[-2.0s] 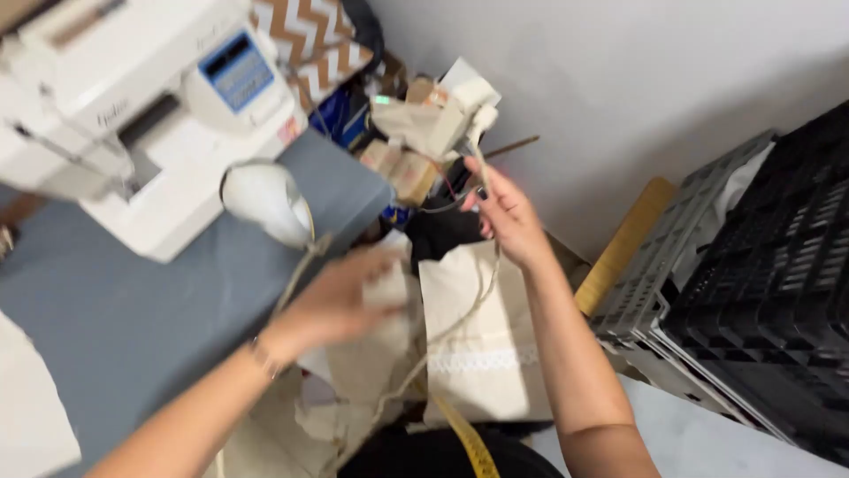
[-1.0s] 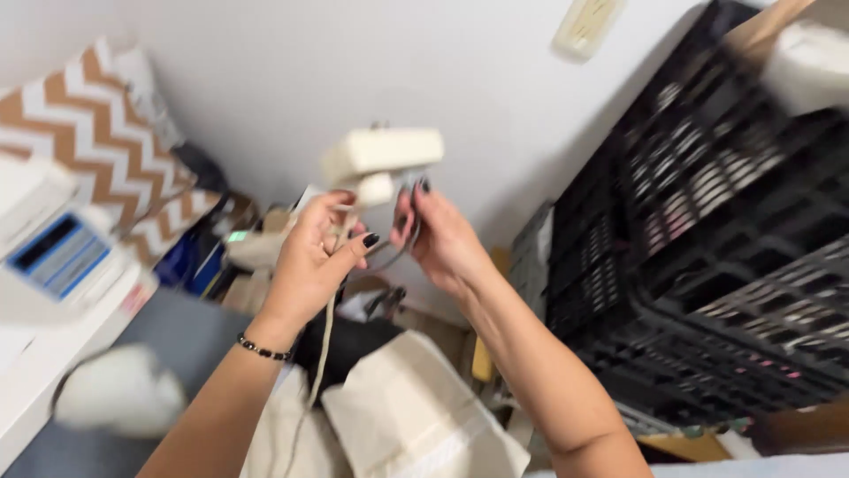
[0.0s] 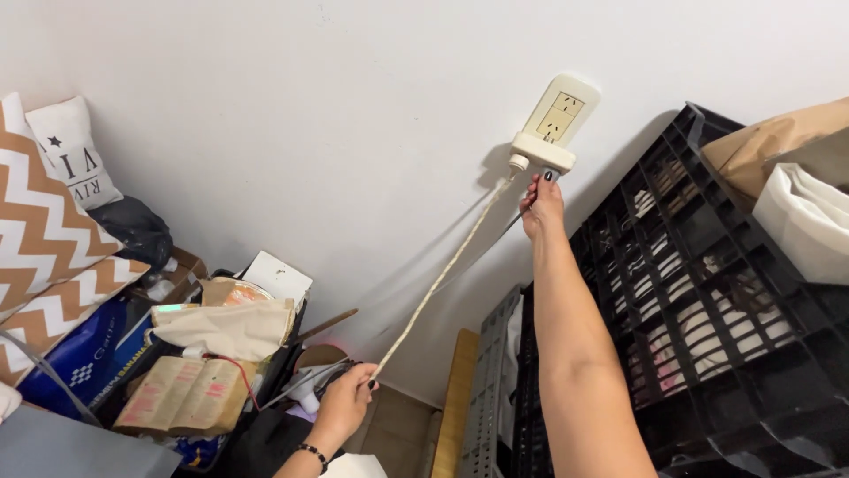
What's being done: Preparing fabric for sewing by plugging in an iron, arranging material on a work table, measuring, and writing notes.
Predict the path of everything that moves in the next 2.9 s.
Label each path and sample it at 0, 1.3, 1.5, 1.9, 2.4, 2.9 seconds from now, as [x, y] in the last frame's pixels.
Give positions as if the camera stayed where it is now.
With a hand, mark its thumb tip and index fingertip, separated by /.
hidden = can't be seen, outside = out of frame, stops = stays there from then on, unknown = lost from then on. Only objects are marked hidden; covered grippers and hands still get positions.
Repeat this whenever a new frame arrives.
braided iron cord: [444, 272] [351, 413] stops
cream fabric bag with lace trim: [356, 467] [356, 467] [356, 467] [356, 467] outside outside
left hand: [364, 384]/[378, 370] [342, 460]/[348, 421] outside outside outside outside

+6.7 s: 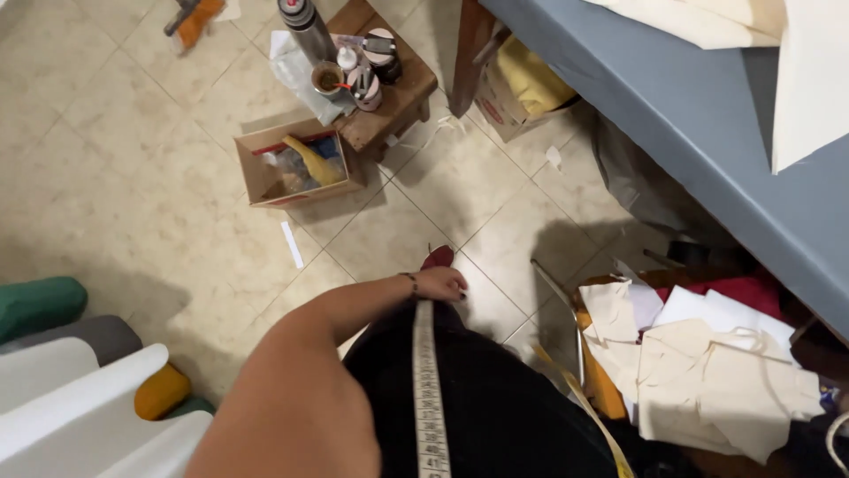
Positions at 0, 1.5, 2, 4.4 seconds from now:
open cardboard box of supplies: [297, 163] [312, 146] [435, 171] hidden
left hand: [465, 301]/[470, 291] [353, 185]/[346, 195] [397, 274]/[408, 267] [592, 86]/[599, 83]

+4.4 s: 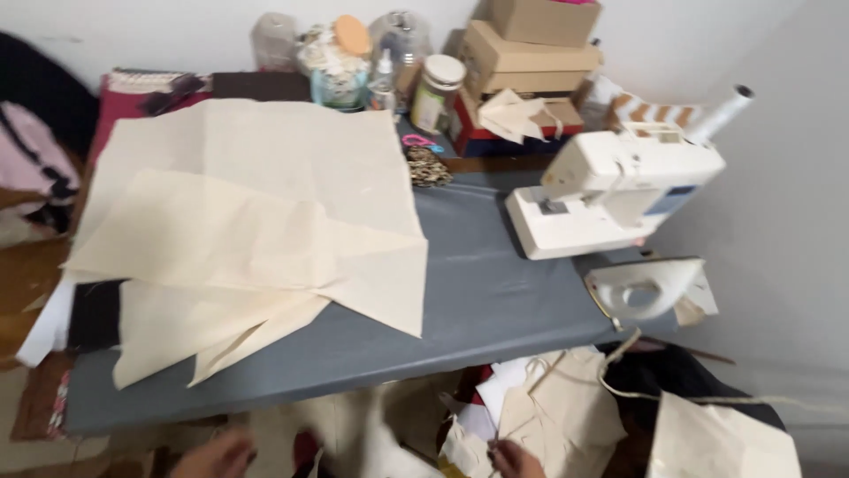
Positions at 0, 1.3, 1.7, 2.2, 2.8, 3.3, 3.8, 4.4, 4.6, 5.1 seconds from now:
long folded cream fabric strip: [252, 246] [273, 262] [307, 249] [368, 251] [318, 248] stops
white note paper: [48, 325] [48, 325] [48, 325] [48, 325] [52, 311] outside outside [4, 295] outside outside
left hand: [250, 443]/[256, 428] [209, 282]/[217, 257] [214, 284]/[220, 253] [198, 305]/[197, 290] [40, 329]/[36, 328] outside outside outside outside outside
right hand: [490, 446]/[489, 447] [421, 285]/[437, 280] [422, 248]/[438, 259] [455, 227]/[461, 198] [108, 352]/[70, 324] [26, 384]/[16, 348] [37, 285]/[48, 285] [104, 301]/[114, 291] [97, 306]/[108, 298] [53, 335]/[55, 323]

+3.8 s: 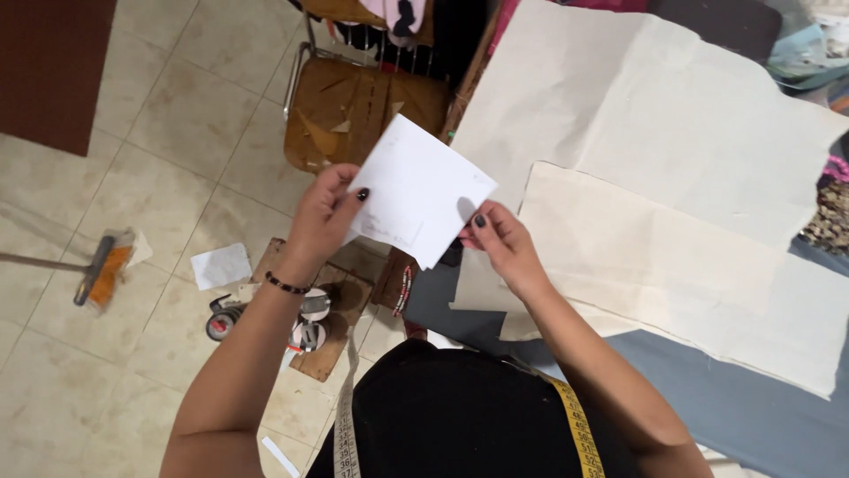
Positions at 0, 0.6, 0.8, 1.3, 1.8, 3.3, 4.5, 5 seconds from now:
large off-white fabric sheet: [643, 113] [643, 113] [643, 113] [643, 113] [631, 113] [665, 114] [630, 146] [630, 146]
white note paper: [422, 190] [452, 218] [441, 212] [399, 234] [331, 209] [402, 159] [533, 223] [801, 383]
black pencil: hidden hidden hidden hidden hidden hidden [765, 283] outside
lilac and green pens: hidden hidden hidden hidden hidden hidden [740, 271] outside
left hand: [364, 192]/[364, 174] [411, 188]/[413, 170] [377, 182]/[373, 160] [360, 228]/[349, 217] [303, 198]/[294, 188] [373, 140]/[367, 133] [506, 192]/[503, 180] [784, 348]/[762, 327]
right hand: [477, 220]/[467, 211] [500, 248]/[504, 238] [491, 248]/[494, 238] [455, 260]/[456, 246] [453, 171]/[451, 138] [481, 101]/[499, 79] [732, 300]/[725, 287] outside

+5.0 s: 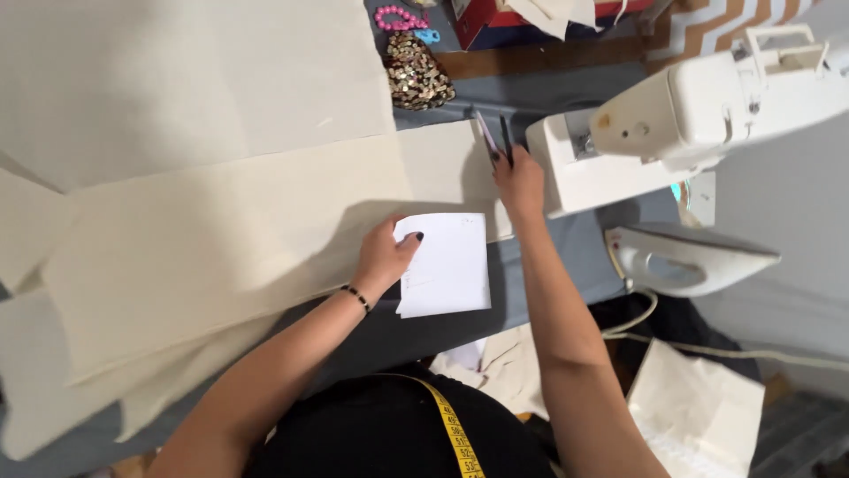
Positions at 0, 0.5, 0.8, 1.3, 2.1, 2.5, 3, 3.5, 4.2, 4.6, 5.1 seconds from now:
white note paper: [444, 263] [479, 234] [485, 237] [482, 239] [488, 260] stops
black pencil: [507, 141] [555, 97] [503, 101] [495, 244] [528, 225] [506, 226] [497, 226] [503, 225] stops
left hand: [419, 237]/[406, 223] [456, 216]/[439, 201] [448, 228]/[435, 199] [473, 242]/[468, 230] [479, 325]/[495, 281] [467, 281]/[461, 240] stops
right hand: [502, 157]/[503, 167] [542, 116]/[525, 116] [511, 120]/[510, 106] [513, 252]/[513, 239] [494, 219]/[486, 214] [465, 225]/[465, 225] [457, 223]/[459, 225] [460, 222]/[462, 225] [461, 223]/[464, 227] [462, 220]/[463, 226] [467, 218]/[469, 225]

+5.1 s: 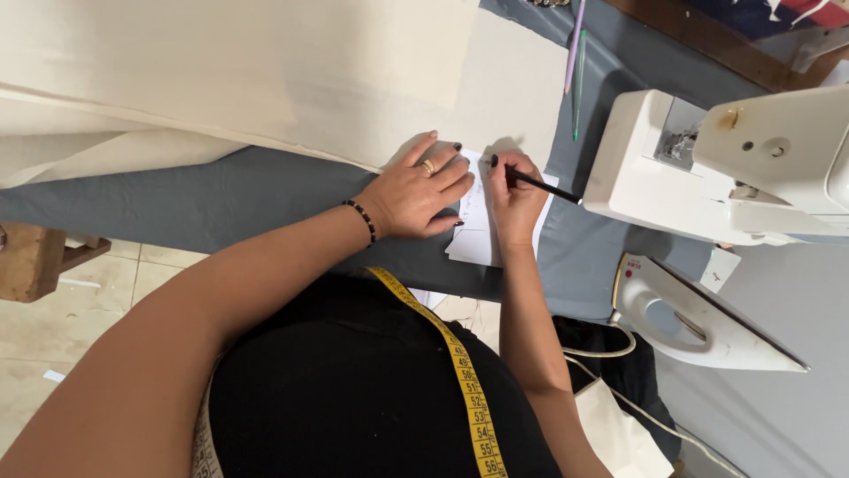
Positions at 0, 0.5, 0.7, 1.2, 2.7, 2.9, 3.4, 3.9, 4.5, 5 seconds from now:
black pencil: [539, 183] [529, 184] [522, 182] [519, 183] [579, 220] [540, 199] [536, 197] [537, 196] [527, 195] [529, 194]
left hand: [458, 221]/[471, 180] [459, 218]/[467, 184] [458, 214]/[463, 181] [456, 212]/[460, 184] [463, 228]/[475, 203] [463, 227]/[475, 201] [462, 221]/[474, 193] stops
right hand: [498, 157]/[496, 166] [481, 161]/[484, 157] [473, 159]/[475, 159] [469, 159]/[473, 160] [548, 184]/[543, 186] [501, 169]/[500, 167] [497, 168]/[497, 163] [492, 169]/[493, 167] [484, 169]/[484, 169] [485, 168]/[485, 169]

